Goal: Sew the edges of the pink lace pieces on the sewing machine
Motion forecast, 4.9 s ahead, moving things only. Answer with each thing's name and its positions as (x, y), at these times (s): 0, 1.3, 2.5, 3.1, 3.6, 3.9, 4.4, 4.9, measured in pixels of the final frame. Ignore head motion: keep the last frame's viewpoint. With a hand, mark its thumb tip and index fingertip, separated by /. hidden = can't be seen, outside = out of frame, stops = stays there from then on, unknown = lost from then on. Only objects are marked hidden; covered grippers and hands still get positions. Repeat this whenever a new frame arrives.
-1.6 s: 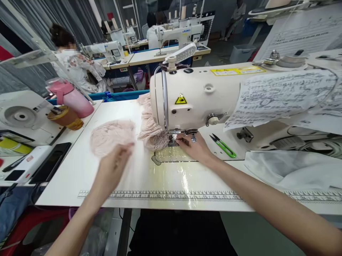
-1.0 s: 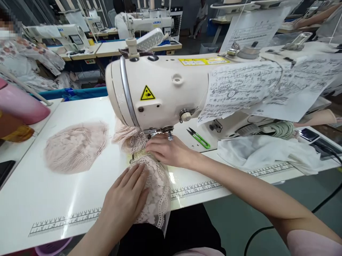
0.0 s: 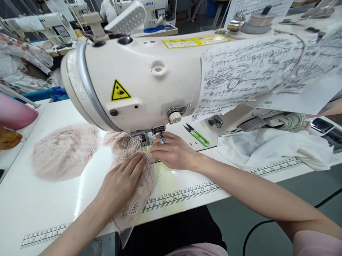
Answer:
pink lace piece: (134, 188) (129, 170) (123, 164) (124, 155) (128, 154) (130, 153) stops
left hand: (136, 171)/(146, 157) (134, 152)/(143, 141) (113, 203)/(120, 189) (123, 158)/(134, 158) (129, 156)/(136, 157) (137, 161)/(145, 146) (137, 165)/(143, 146) (133, 161)/(143, 145)
right hand: (158, 148)/(154, 155) (152, 146)/(145, 146) (152, 154)/(145, 157) (145, 159)/(145, 161) (150, 149)/(146, 157) (147, 155)/(144, 160) (145, 157)/(142, 160) (145, 153)/(143, 158)

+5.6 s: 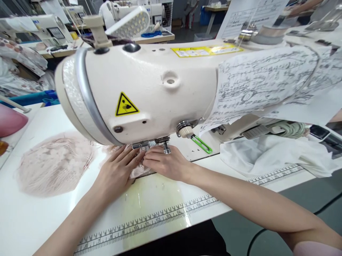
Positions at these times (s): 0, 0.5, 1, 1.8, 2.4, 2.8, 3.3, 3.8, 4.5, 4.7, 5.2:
pink lace piece: (133, 160) (134, 159) (133, 158) (130, 158) (129, 158) (130, 157) (130, 158) (128, 156) (127, 154) (125, 153) (124, 152)
left hand: (136, 168)/(145, 151) (140, 169)/(145, 152) (140, 167)/(144, 152) (131, 169)/(143, 154) (132, 168)/(141, 153) (136, 167)/(140, 152) (138, 167)/(140, 152) (139, 166)/(141, 151) (133, 167)/(143, 156) (131, 165)/(141, 154) (129, 163)/(139, 153)
right hand: (151, 155)/(150, 162) (153, 153)/(152, 158) (154, 152)/(151, 157) (144, 162)/(145, 164) (144, 163)/(146, 166) (149, 159)/(148, 164) (151, 156)/(150, 159) (150, 155)/(150, 157) (153, 151)/(150, 156) (153, 154)/(147, 157) (150, 155)/(145, 160)

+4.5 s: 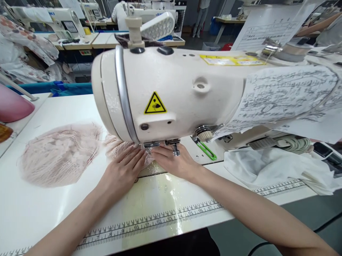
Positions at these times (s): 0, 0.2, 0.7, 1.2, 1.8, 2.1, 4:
pink lace piece: (134, 151) (132, 150) (131, 149) (134, 158) (134, 159) (135, 159) (136, 157)
left hand: (139, 165)/(149, 155) (136, 163)/(147, 154) (135, 160)/(145, 152) (140, 172)/(140, 172) (143, 177)/(149, 166) (144, 177)/(151, 152) (146, 171)/(152, 153)
right hand: (159, 152)/(156, 156) (159, 154)/(153, 156) (156, 155)/(150, 160) (151, 170)/(149, 172) (153, 176)/(150, 179) (149, 177)/(148, 178) (160, 159)/(158, 164)

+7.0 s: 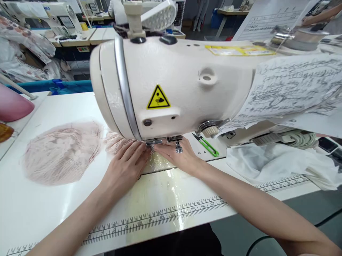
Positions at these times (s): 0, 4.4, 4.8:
pink lace piece: (131, 146) (123, 136) (123, 136)
right hand: (159, 145)/(153, 146) (159, 146)/(161, 145) unknown

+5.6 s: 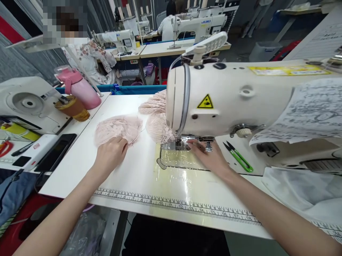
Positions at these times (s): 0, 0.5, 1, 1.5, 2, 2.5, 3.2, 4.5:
pink lace piece: (118, 131) (95, 127) (115, 162) (163, 182) (161, 174) (160, 173) (160, 171) (163, 159)
left hand: (127, 143)/(126, 148) (85, 116)/(99, 125) (143, 135)/(138, 134) (189, 171)/(193, 156) (180, 159)/(186, 146) (180, 158)/(187, 144) (182, 158)/(185, 145) (176, 160)/(179, 165)
right hand: (190, 143)/(190, 148) (192, 143)/(190, 144) (196, 142)/(192, 145) (200, 146)/(189, 148) (193, 146)/(182, 143) (194, 146)/(182, 142) unknown

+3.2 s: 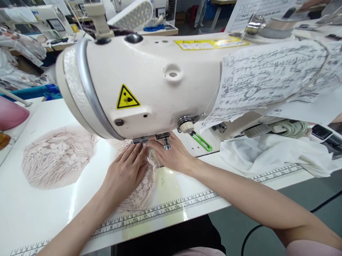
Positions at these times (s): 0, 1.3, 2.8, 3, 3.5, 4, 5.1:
pink lace piece: (135, 178) (136, 165) (131, 166) (133, 165) (132, 162) (128, 160) (128, 156)
left hand: (147, 164)/(148, 147) (138, 171)/(143, 175) (146, 172)/(147, 160) (149, 173)/(147, 158) (147, 170)/(147, 156) (141, 167)/(140, 160) (140, 164)/(142, 149)

